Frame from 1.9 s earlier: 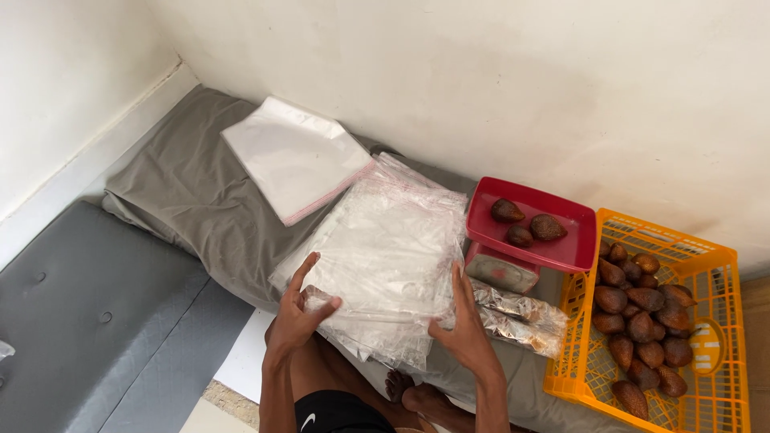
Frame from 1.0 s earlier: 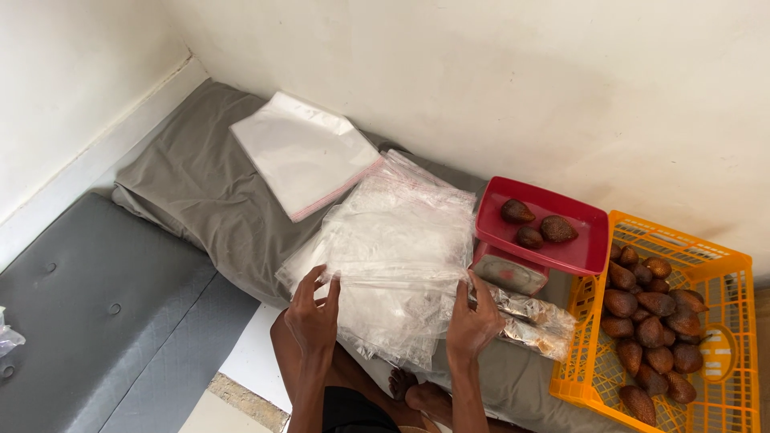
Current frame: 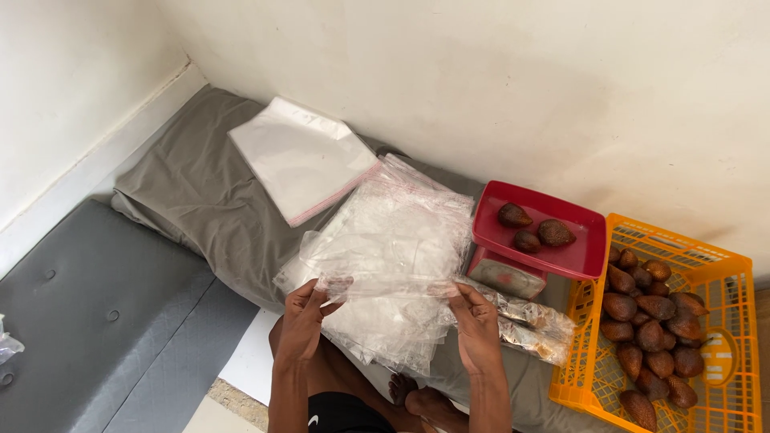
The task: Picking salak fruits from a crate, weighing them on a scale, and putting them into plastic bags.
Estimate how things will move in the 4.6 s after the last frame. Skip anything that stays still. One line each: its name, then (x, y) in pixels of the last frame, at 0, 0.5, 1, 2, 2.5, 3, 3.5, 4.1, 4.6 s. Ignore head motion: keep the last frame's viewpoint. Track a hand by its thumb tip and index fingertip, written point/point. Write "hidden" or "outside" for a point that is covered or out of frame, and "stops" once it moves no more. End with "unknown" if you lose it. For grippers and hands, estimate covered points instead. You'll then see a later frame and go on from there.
clear plastic sheet: (385, 271) (397, 315) (400, 302) (390, 291) (388, 287) (399, 279) (399, 262) (397, 261) (394, 278)
left hand: (327, 284)/(342, 283) (333, 299)/(327, 305) (338, 286)/(332, 309) (341, 305)/(343, 286) (340, 297)/(316, 251) (349, 305)/(334, 258) (350, 280)/(331, 261) (346, 287)/(336, 266) (337, 287)/(342, 273)
right hand: (451, 294)/(449, 285) (462, 314)/(460, 323) (474, 290)/(457, 306) (437, 299)/(466, 263) (434, 324)/(457, 265) (461, 298)/(473, 269) (451, 295)/(462, 282) (445, 290)/(452, 276) (451, 294)/(454, 281)

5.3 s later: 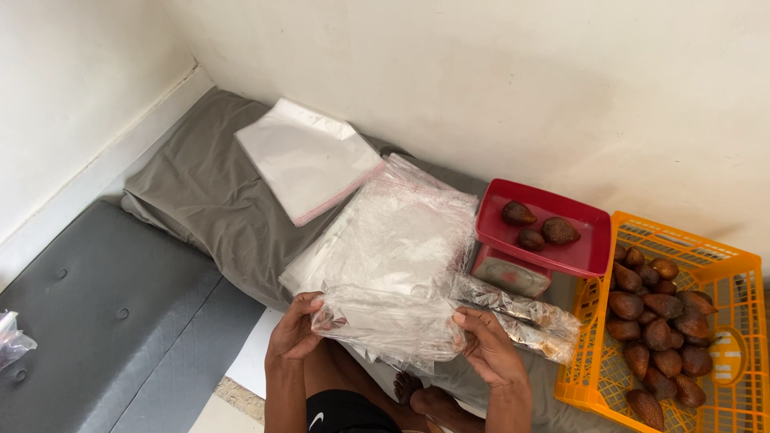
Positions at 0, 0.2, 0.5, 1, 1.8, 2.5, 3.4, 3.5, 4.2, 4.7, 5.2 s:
clear plastic sheet: (389, 319) (392, 320) (396, 310) (388, 298) (387, 296) (396, 289) (404, 266) (403, 267) (405, 273) (413, 277) (401, 271)
left hand: (319, 304)/(312, 302) (324, 299)/(307, 313) (345, 294)/(347, 314) (330, 285)/(317, 286) (320, 289)/(313, 255) (349, 304)/(342, 265) (349, 285)/(339, 267) (348, 284)/(339, 268) (346, 289)/(345, 276) (360, 289)/(355, 274) (346, 288)/(334, 274)
right hand: (453, 317)/(453, 323) (465, 313)/(462, 314) (462, 296)/(485, 332) (439, 308)/(442, 279) (423, 319)/(451, 266) (456, 297)/(450, 278) (469, 294)/(476, 280) (467, 294)/(473, 279) (467, 290)/(469, 276) (471, 294)/(483, 278) (463, 295)/(473, 282)

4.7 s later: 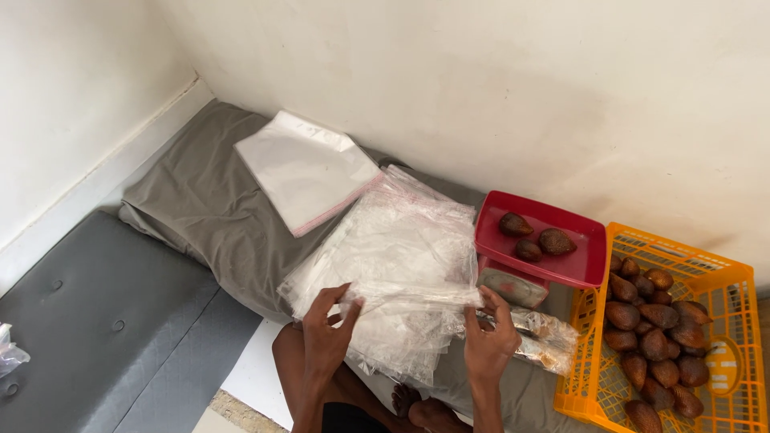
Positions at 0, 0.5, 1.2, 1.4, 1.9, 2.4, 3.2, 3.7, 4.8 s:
clear plastic sheet: (413, 289) (401, 283) (403, 290) (401, 307) (399, 336) (398, 337) (394, 321) (386, 317) (391, 313)
left hand: (360, 301)/(355, 286) (346, 301)/(334, 286) (342, 298)/(350, 288) (340, 298)/(352, 297) (337, 311)/(334, 321) (339, 316)/(330, 323) (348, 307)/(326, 327) (336, 302)/(319, 318) (341, 318)/(335, 275)
right hand: (471, 305)/(483, 290) (462, 307)/(472, 293) (468, 305)/(468, 289) (460, 310)/(458, 301) (462, 337)/(458, 330) (468, 328)/(463, 328) (452, 315)/(463, 292) (440, 319)/(447, 288) (444, 326)/(448, 285)

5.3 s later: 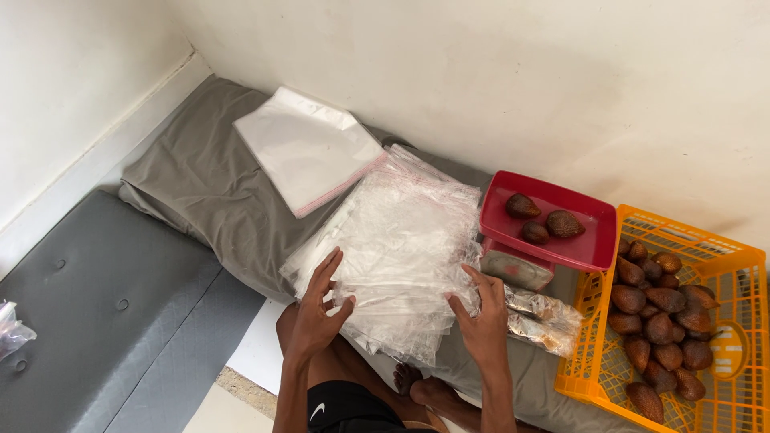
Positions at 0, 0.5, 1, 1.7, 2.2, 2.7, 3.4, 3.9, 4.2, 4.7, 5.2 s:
clear plastic sheet: (401, 286) (404, 267) (417, 270) (416, 274) (421, 277) (415, 266) (403, 294) (413, 314) (414, 318) (404, 298) (405, 305)
left hand: (352, 297)/(341, 252) (337, 278)/(321, 265) (360, 284)/(347, 268) (356, 282)/(340, 269) (358, 287)/(338, 273) (357, 281)/(343, 266) (340, 280)/(348, 282) (344, 288)/(347, 287) (347, 291)/(352, 293) (349, 288)/(343, 286) (354, 284)/(354, 298)
right hand: (450, 293)/(463, 267) (472, 286)/(496, 264) (480, 286)/(494, 277) (473, 290)/(486, 279) (486, 288)/(495, 280) (475, 285)/(487, 271) (467, 301)/(466, 292) (482, 312)/(478, 305) (481, 313)/(475, 311) (463, 299)/(467, 291) (463, 293)/(449, 295)

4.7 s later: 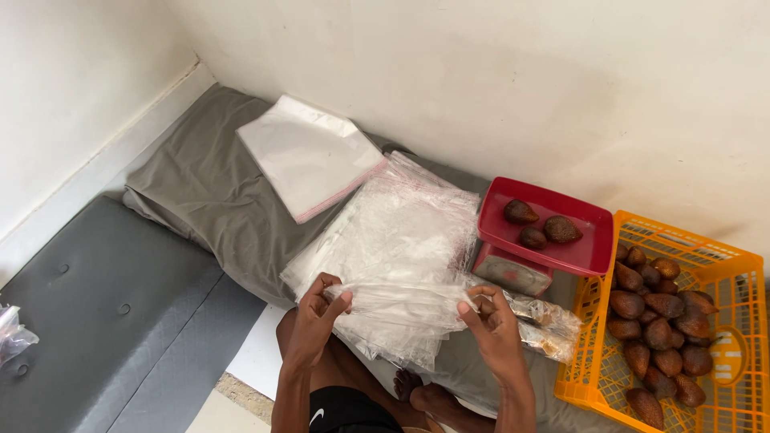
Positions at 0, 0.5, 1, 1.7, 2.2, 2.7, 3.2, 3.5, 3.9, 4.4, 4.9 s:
clear plastic sheet: (403, 303) (404, 310) (415, 322) (422, 312) (417, 290) (423, 284) (420, 290) (416, 281) (417, 289) stops
dark brown salak fruit: (520, 212) (520, 212) (520, 212) (520, 212) (520, 212) (520, 212) (515, 208) (518, 193) (408, 278) (398, 283) (396, 284)
left hand: (349, 293)/(343, 292) (354, 289)/(354, 304) (367, 293)/(343, 313) (387, 328)/(386, 328) (386, 310)/(391, 271) (401, 299)/(393, 261) (404, 298)/(391, 270) (390, 294)/(386, 266) (391, 299)/(387, 265) (388, 302)/(385, 267) (396, 308)/(390, 266)
right hand: (462, 305)/(466, 297) (462, 298)/(448, 301) (477, 300)/(490, 325) (460, 296)/(480, 286) (445, 305)/(445, 282) (516, 231)/(522, 219) (511, 222)/(520, 197) (499, 201)/(519, 186) (402, 288)/(408, 265) (398, 297)/(398, 271) (395, 295)/(401, 279)

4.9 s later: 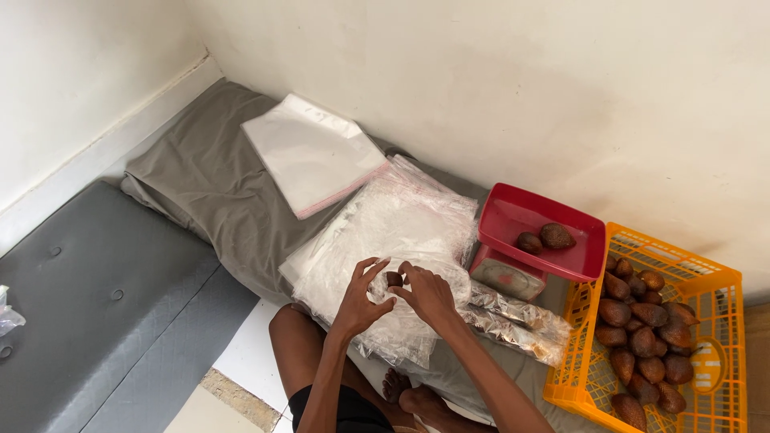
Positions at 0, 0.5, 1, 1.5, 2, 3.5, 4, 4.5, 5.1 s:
small brown salak fruit: (528, 243) (528, 243) (528, 243) (527, 238) (467, 227) (400, 278) stops
large brown salak fruit: (556, 237) (556, 237) (556, 237) (556, 237) (556, 237) (556, 237) (555, 235) (552, 232) (550, 196)
left hand: (394, 303)/(390, 262) (383, 297)/(374, 258) (385, 290)/(382, 264) (385, 297)/(383, 266) (386, 298)/(382, 262) (382, 302)/(376, 262) (374, 291)/(365, 257) (388, 303)/(389, 268) (387, 305)/(384, 274)
right hand: (393, 291)/(399, 276) (396, 288)/(390, 279) (527, 232)/(533, 220) (519, 247)/(539, 233) (455, 233)/(460, 229) (414, 281)/(408, 275) (553, 239)/(561, 223) (553, 246)/(555, 219) (530, 194)/(562, 187)

